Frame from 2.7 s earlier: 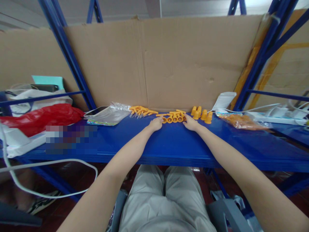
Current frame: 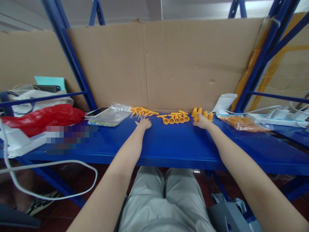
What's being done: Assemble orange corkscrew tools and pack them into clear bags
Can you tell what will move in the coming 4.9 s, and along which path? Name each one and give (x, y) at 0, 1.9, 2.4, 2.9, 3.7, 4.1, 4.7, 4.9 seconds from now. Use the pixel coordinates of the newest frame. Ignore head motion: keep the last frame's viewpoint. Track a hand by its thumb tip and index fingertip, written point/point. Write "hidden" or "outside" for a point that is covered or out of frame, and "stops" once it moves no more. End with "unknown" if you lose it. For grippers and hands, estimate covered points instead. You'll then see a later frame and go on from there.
clear plastic bag with printed header: (112, 115) (139, 76) (141, 123) (139, 122) stops
left hand: (149, 120)/(149, 119) (130, 88)/(133, 85) (143, 128)/(138, 127) (159, 118)/(155, 117) (161, 123)/(153, 117) (157, 123)/(154, 117) (158, 120)/(155, 116) (156, 122)/(154, 117)
right hand: (193, 123)/(194, 115) (197, 118)/(199, 111) (197, 119)/(199, 112) (197, 118)/(199, 111) (196, 116)/(196, 109) (188, 116)/(187, 109) (164, 120)/(167, 118) (161, 121)/(165, 119)

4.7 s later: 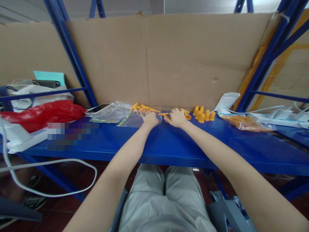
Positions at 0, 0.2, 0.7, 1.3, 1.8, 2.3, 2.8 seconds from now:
clear plastic bag with printed header: (139, 120) (139, 120) (142, 119) (142, 119) (147, 119) (150, 118) (150, 119)
orange T-handled corkscrew body: (166, 117) (166, 117) (168, 103) (170, 117) (172, 118) (171, 120) (170, 122)
left hand: (159, 118)/(156, 114) (157, 119)/(155, 115) (159, 121)/(157, 119) (162, 121)/(159, 121) (165, 117)/(165, 118) (168, 116)/(169, 119) (165, 115)/(166, 117)
right hand: (165, 118)/(169, 116) (163, 119)/(167, 117) (172, 109)/(174, 106) (175, 119)/(173, 115) (171, 120)/(169, 117) (168, 123)/(167, 121) (169, 125)/(167, 121)

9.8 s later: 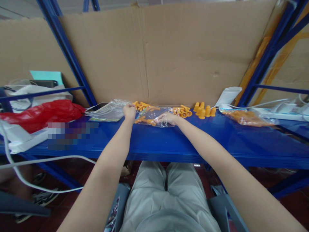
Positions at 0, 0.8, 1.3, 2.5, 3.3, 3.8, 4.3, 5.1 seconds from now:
orange T-handled corkscrew body: (176, 111) (176, 111) (174, 114) hidden (176, 99) (168, 114) (159, 118) (156, 116)
right hand: (156, 123)/(155, 122) (155, 124)/(153, 124) (175, 113)/(174, 114) unknown

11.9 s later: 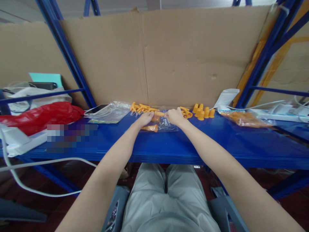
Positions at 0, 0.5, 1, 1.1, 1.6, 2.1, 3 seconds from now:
left hand: (153, 112)/(155, 115) (155, 113)/(158, 112) (156, 112)/(160, 111) (157, 113)/(161, 111) (158, 114)/(161, 111) (160, 114)/(163, 110) (164, 109)/(164, 110)

